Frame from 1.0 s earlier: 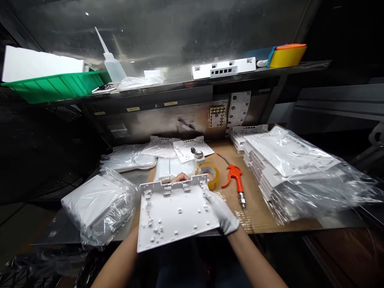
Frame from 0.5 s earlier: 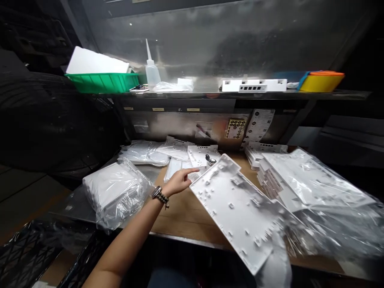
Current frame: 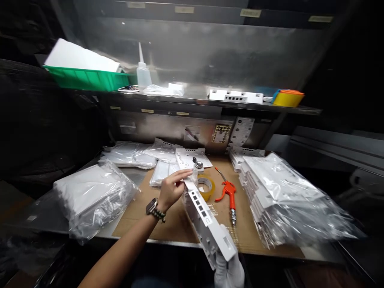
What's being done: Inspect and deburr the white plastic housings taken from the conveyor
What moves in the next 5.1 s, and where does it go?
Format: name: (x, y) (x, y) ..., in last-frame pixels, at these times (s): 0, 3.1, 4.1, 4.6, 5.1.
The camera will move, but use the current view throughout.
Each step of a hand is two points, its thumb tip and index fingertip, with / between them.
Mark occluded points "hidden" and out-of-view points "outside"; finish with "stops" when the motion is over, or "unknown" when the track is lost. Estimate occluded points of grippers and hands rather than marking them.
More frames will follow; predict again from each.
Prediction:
white plastic housing: (207, 222) (263, 175) (197, 214) (198, 205) (192, 206)
left hand: (186, 183)/(195, 175) (200, 184)/(191, 165) (166, 219)/(158, 190) (154, 212)/(165, 200) (144, 225)/(155, 202)
right hand: (217, 247)/(216, 228) (331, 200)/(332, 181) (228, 216)/(225, 207) (233, 215)/(236, 204) (232, 217)/(227, 210)

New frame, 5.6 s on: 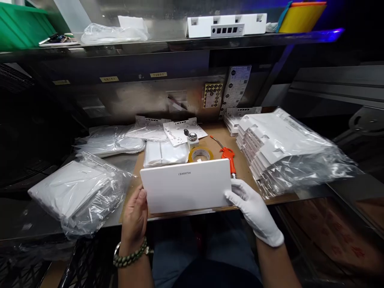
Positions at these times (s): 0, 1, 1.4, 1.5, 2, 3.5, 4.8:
white plastic housing: (187, 186) (190, 197) (150, 201) (145, 203) (141, 202) (151, 181) (148, 198)
small white cleaning pad: (200, 161) (200, 161) (198, 152) (198, 150) (196, 138) (141, 220) (199, 176)
left hand: (144, 190)/(148, 180) (131, 192)/(152, 182) (111, 208)/(117, 199) (107, 212)/(110, 204) (111, 211)/(111, 200) (122, 196)/(130, 172) (99, 218)/(109, 180)
right hand: (225, 191)/(221, 182) (225, 198)/(222, 192) (199, 160)/(203, 158) (196, 161)/(202, 157) (196, 140)/(199, 140) (152, 215)/(148, 214) (204, 182)/(199, 178)

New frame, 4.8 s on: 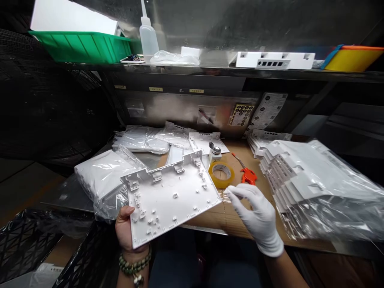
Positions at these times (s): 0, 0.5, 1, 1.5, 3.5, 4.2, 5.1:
white plastic housing: (171, 200) (185, 211) (187, 209) (175, 217) hidden (115, 260) outside
orange air blow gun: (248, 177) (248, 177) (248, 177) (248, 177) (203, 280) outside outside
small white cleaning pad: (227, 191) (222, 164) (211, 169) (159, 181) (219, 174) stops
left hand: (131, 207)/(142, 174) (145, 216)/(157, 180) (159, 219)/(168, 186) (168, 219)/(165, 182) unknown
right hand: (229, 198)/(226, 193) (227, 168)/(226, 164) (214, 171)/(214, 166) (168, 184)/(163, 177) outside/(203, 282) outside outside

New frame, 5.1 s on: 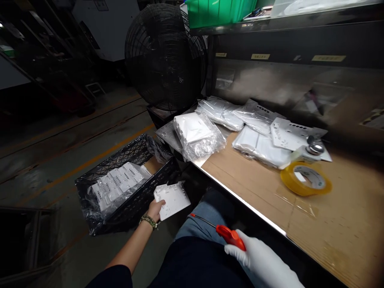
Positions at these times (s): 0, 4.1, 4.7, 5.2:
white plastic housing: (172, 200) hidden hidden (221, 136)
orange air blow gun: (231, 236) (341, 202) stops
clear plastic bag: hidden (326, 228) (266, 183) (230, 156)
left hand: (169, 196)/(168, 196) (313, 180)/(357, 187) unknown

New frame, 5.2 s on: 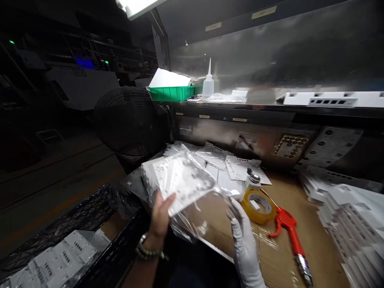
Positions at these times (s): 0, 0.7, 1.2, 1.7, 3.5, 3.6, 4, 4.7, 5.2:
white plastic housing: (183, 180) (164, 174) stops
white plastic housing: (245, 169) (245, 169) (247, 169) (238, 141) (244, 231) (248, 233) (249, 231) (233, 220) (230, 221)
clear plastic bag: (192, 200) (170, 184) (167, 182) stops
left hand: (175, 193)/(169, 181) (166, 166)/(159, 159) (234, 156)/(230, 154) (217, 133)/(215, 132) (198, 219)/(206, 195) (202, 221)/(208, 196) (197, 224)/(209, 198) (186, 196)/(208, 195) (181, 197)/(203, 194)
right hand: (231, 219)/(234, 203) (233, 232)/(231, 222) (232, 233)/(227, 226) (240, 231)/(235, 224) (273, 236)/(264, 224) (278, 236)/(267, 224) (275, 242)/(273, 223) (288, 249)/(277, 235) (287, 258)/(274, 240)

